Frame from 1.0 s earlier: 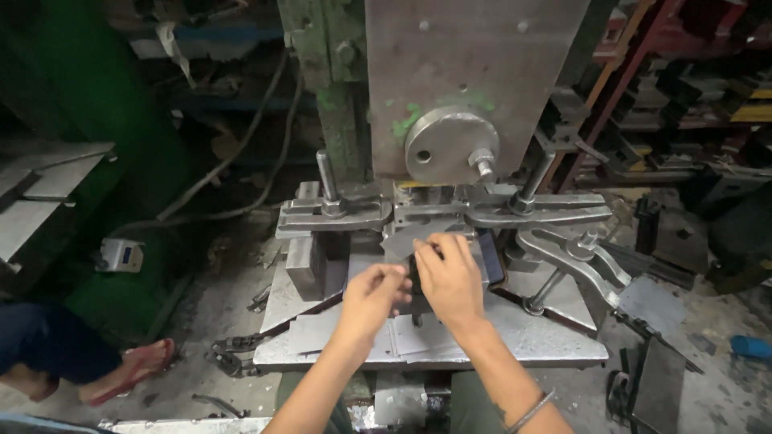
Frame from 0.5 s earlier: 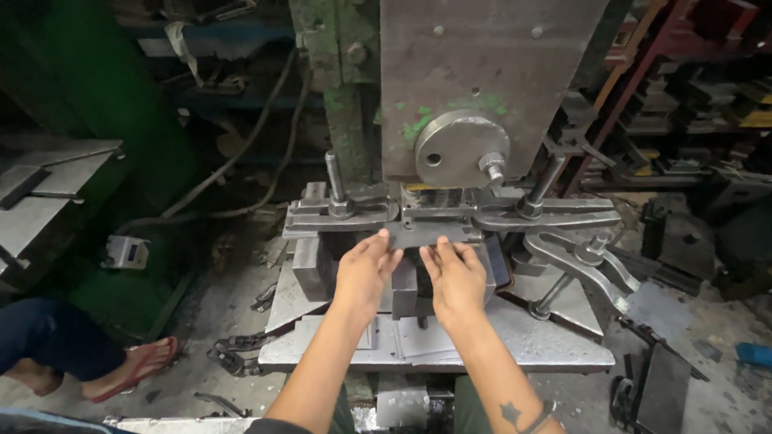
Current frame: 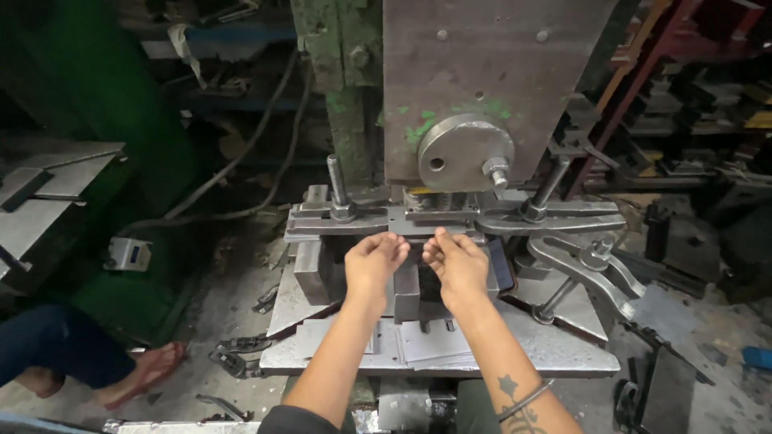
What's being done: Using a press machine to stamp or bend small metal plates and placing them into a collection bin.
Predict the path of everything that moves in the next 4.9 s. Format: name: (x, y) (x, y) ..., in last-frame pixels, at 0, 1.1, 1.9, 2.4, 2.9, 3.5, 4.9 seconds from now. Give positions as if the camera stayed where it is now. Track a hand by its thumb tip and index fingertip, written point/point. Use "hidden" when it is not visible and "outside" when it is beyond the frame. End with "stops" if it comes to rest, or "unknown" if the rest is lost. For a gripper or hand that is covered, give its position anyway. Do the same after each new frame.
small flat metal plate: (428, 224) (435, 223) (436, 337) stops
small flat metal plate: (320, 336) (320, 336) (315, 340) (281, 346) (421, 246) (428, 222) (439, 244)
left hand: (392, 237)/(393, 235) (375, 269)/(381, 268) (274, 361)/(281, 361) (244, 364)/(255, 361) (373, 260)/(383, 256) (385, 234)/(388, 233) (397, 260)/(399, 257)
right hand: (441, 229)/(442, 238) (450, 231)/(446, 232) (465, 362)/(458, 368) (459, 359)/(449, 363) (433, 270)/(429, 269) (440, 234)/(440, 237) (446, 247)/(447, 249)

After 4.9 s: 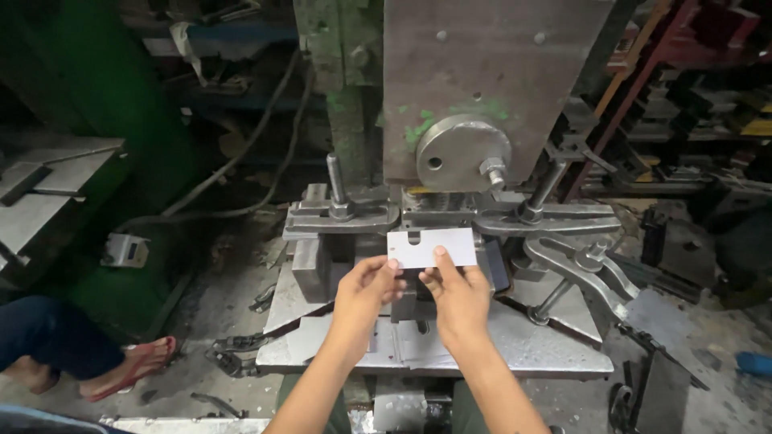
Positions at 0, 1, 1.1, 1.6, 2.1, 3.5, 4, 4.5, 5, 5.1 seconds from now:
small flat metal plate: (432, 247) (425, 222) (424, 224) (426, 294) (432, 338) stops
small flat metal plate: (317, 334) (317, 334) (317, 334) (317, 334) (321, 333) (422, 223) (423, 224) (424, 223) (425, 251) (433, 244)
left hand: (390, 263)/(392, 261) (370, 264)/(373, 263) (349, 295)/(355, 294) (280, 375)/(288, 377) (283, 359)/(292, 358) (383, 239)/(385, 236) (384, 239)/(388, 238) (386, 239)/(389, 237) (395, 286)/(401, 283) (389, 274)/(393, 268)
right hand: (438, 250)/(440, 253) (437, 234)/(436, 239) (437, 236)/(434, 240) (445, 305)/(437, 305) (444, 356)/(437, 367) (431, 236)/(429, 237) (434, 236)/(430, 240) (426, 248)/(427, 252) (429, 266)/(428, 254) (441, 254)/(441, 248)

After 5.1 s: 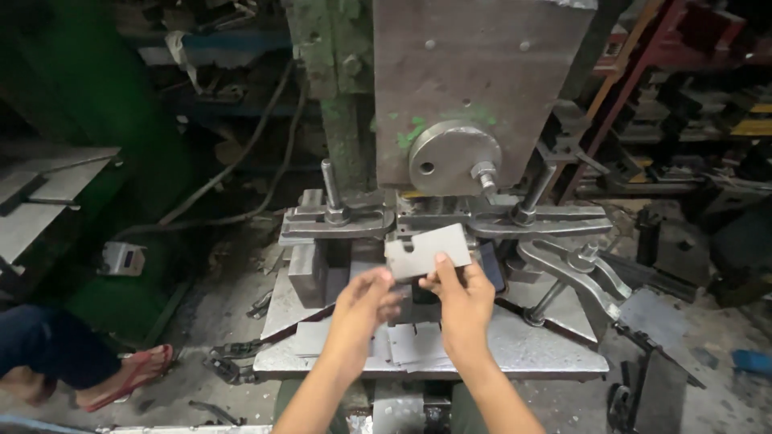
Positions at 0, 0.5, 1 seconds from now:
small flat metal plate: (427, 251) (418, 242) (417, 238)
left hand: (386, 281)/(390, 275) (374, 248)/(373, 245) (378, 251)/(378, 249)

